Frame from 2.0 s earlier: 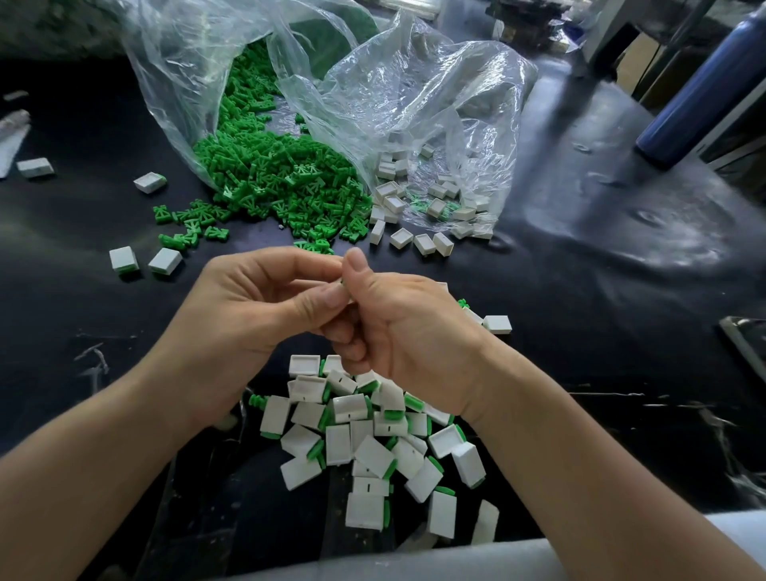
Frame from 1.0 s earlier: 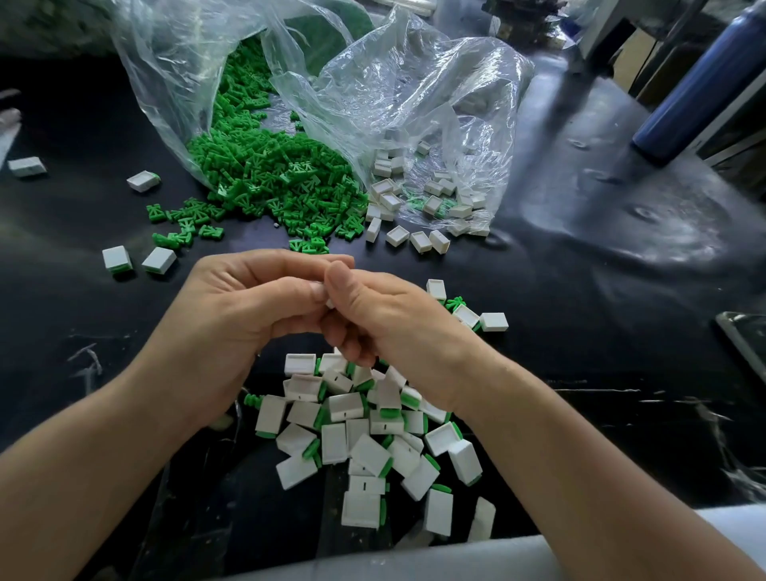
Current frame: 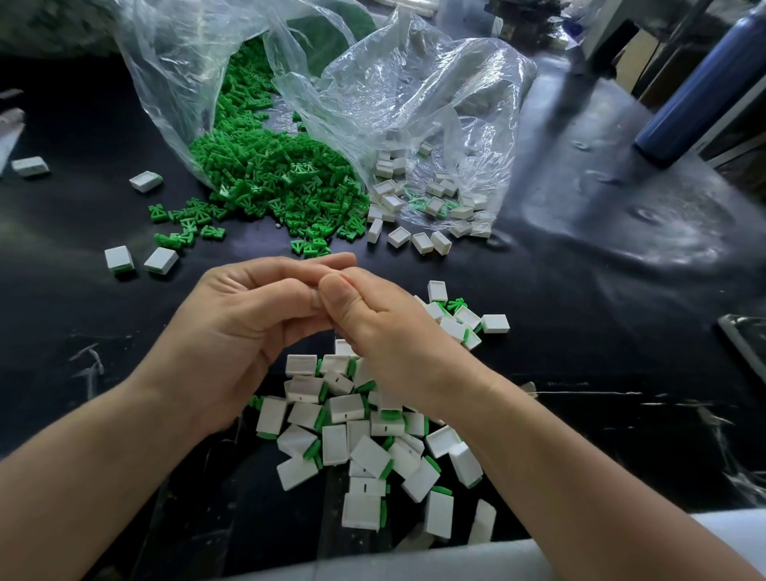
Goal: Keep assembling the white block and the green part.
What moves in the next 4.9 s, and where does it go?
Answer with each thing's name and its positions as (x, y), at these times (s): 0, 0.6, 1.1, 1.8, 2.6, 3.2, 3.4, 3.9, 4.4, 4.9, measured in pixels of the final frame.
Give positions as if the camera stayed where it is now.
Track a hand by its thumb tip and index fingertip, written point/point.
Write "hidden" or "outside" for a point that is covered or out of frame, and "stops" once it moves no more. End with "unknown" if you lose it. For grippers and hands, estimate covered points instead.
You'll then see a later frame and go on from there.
white block: hidden hidden (343, 289) (342, 405) stops
green plastic clip: hidden hidden (349, 274) (361, 404) stops
white block: (440, 243) (440, 243) (440, 243) (438, 241) (320, 290) (279, 260) (281, 262) (302, 270) (317, 282) (322, 292)
green plastic clip: hidden hidden hidden hidden hidden hidden (355, 259) (368, 274) (342, 272) (337, 287)
left hand: (321, 302)/(354, 290) (322, 302)/(355, 285) (345, 299)/(375, 287) (349, 294)/(374, 295) (332, 297)/(332, 277) (288, 267)/(285, 249) (291, 269)/(288, 247) (302, 280)/(304, 263) (321, 295)/(322, 275) (328, 305)/(328, 286)
right hand: (312, 274)/(294, 289) (318, 271)/(295, 281) (343, 237)/(333, 318) (432, 247)/(428, 212) (332, 264)/(332, 280) (325, 265)/(323, 252) (354, 264)/(346, 234) (370, 252)/(359, 254) (347, 267)/(331, 262) (343, 279)/(326, 278)

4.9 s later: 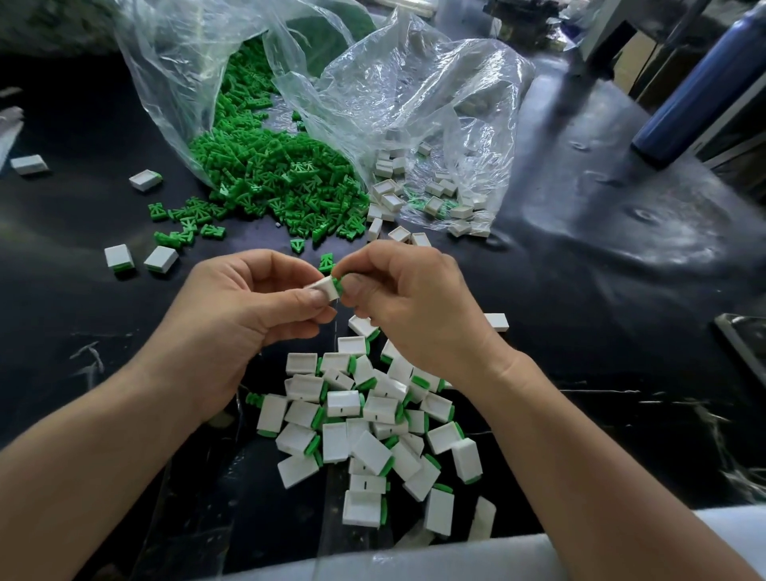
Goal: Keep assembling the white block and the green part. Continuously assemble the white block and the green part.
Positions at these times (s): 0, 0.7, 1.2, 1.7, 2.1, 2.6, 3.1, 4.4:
white block: (323, 290) (323, 284) (326, 286) (325, 301) (339, 279) (341, 282) (335, 273) hidden
green plastic clip: (337, 285) (334, 274) (337, 286) (333, 298) (347, 270) (345, 277) (343, 268) hidden
left hand: (329, 303)/(328, 284) (330, 295)/(336, 283) (334, 298)/(343, 289) (341, 315)/(346, 305) (342, 294)/(361, 270) (341, 296)/(364, 291) (340, 291)/(365, 280) (349, 317)/(361, 277)
right hand: (343, 278)/(327, 277) (337, 271)/(344, 300) (343, 279)/(351, 305) (334, 293)/(347, 307) (362, 230)/(348, 297) (338, 237)/(327, 307) (337, 238)/(320, 306) (318, 276)/(295, 301)

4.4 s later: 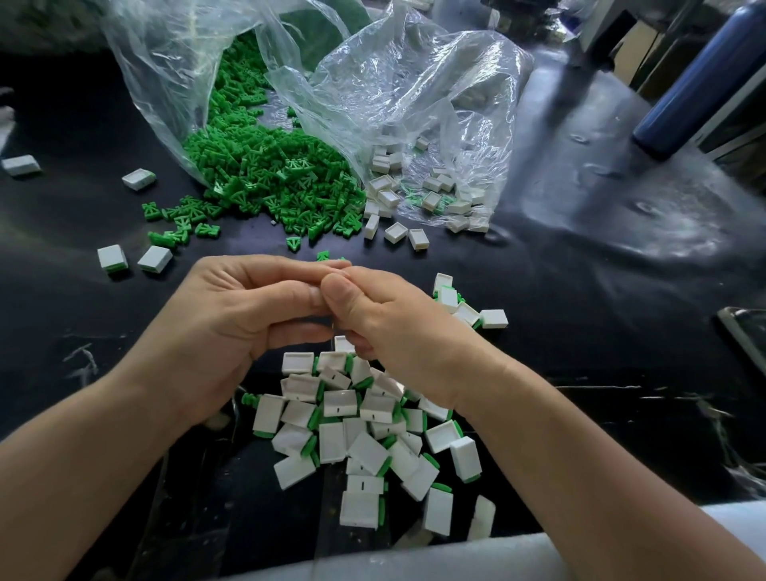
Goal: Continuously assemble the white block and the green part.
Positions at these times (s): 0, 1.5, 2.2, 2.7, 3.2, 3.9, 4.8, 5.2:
white block: (418, 240) (418, 240) (420, 248) (421, 251) (387, 254) (301, 261) (315, 277) (322, 288)
green plastic clip: (337, 264) (337, 264) (337, 264) (337, 264) (337, 264) (337, 264) (337, 265) (333, 282)
left hand: (342, 316)/(356, 275) (343, 338)/(355, 281) (379, 325)/(379, 318) (329, 285)/(358, 294) (331, 294)/(339, 247) (311, 274)/(312, 257) (323, 289)/(330, 274) (330, 297)/(340, 287)
right hand: (312, 274)/(289, 300) (319, 266)/(281, 295) (407, 229)/(404, 219) (416, 253)/(410, 232) (358, 236)/(360, 236) (345, 262)/(342, 214) (338, 266)/(333, 258) (331, 280)/(322, 272)

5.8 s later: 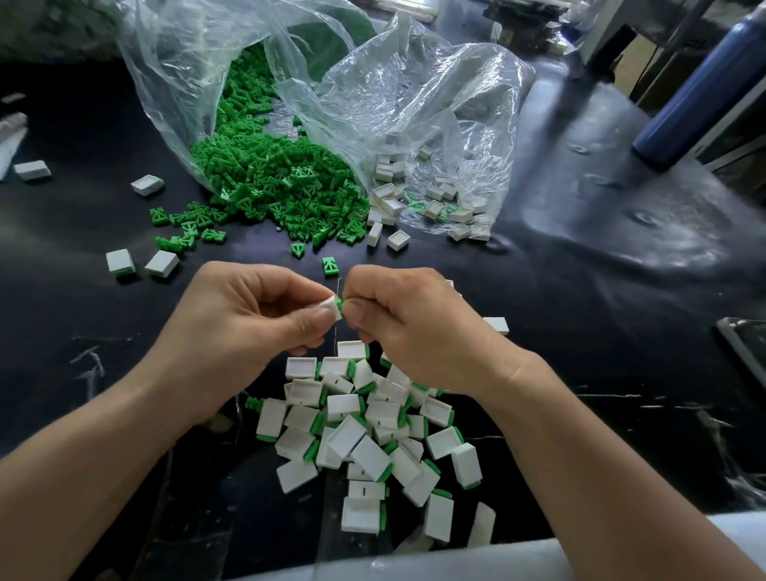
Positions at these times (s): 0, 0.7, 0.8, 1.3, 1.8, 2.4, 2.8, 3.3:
white block: (329, 309) (333, 291) (332, 289) (334, 287) (330, 291) (326, 295) (328, 300) hidden
green plastic clip: (340, 307) (348, 284) (349, 281) (344, 282) (334, 280) (326, 279) (326, 283) hidden
left hand: (342, 318)/(347, 301) (339, 304)/(358, 284) (339, 305)/(355, 286) (349, 299)/(358, 287) (335, 302)/(361, 290) (316, 293)/(349, 277) (334, 312)/(353, 281) (325, 303)/(360, 284)
right hand: (338, 301)/(354, 319) (344, 270)/(351, 307) (351, 255)/(354, 306) (349, 242)/(299, 335) (327, 251)/(301, 327) (322, 257)/(305, 324) (320, 256)/(309, 329) (317, 272)/(284, 283)

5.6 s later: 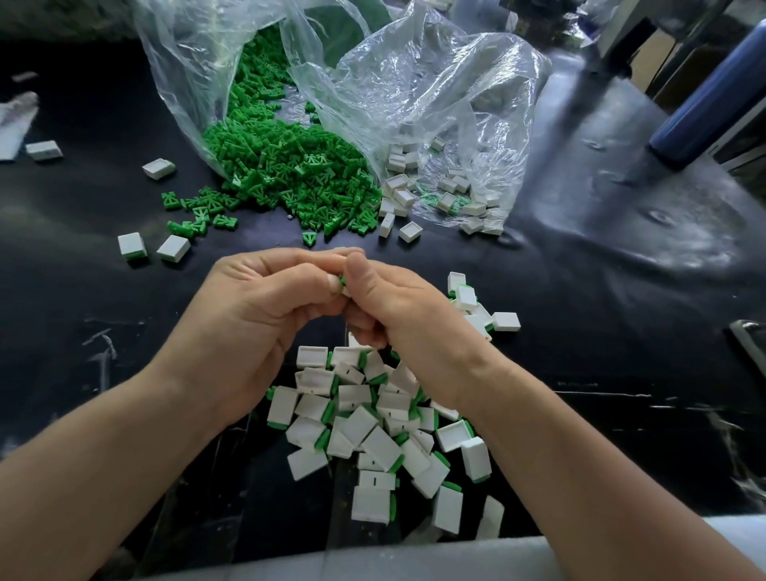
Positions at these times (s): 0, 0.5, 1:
green plastic clip: (342, 281) (345, 273) (348, 263)
right hand: (341, 254)/(291, 275) (331, 259)/(305, 285) (354, 226)/(341, 327)

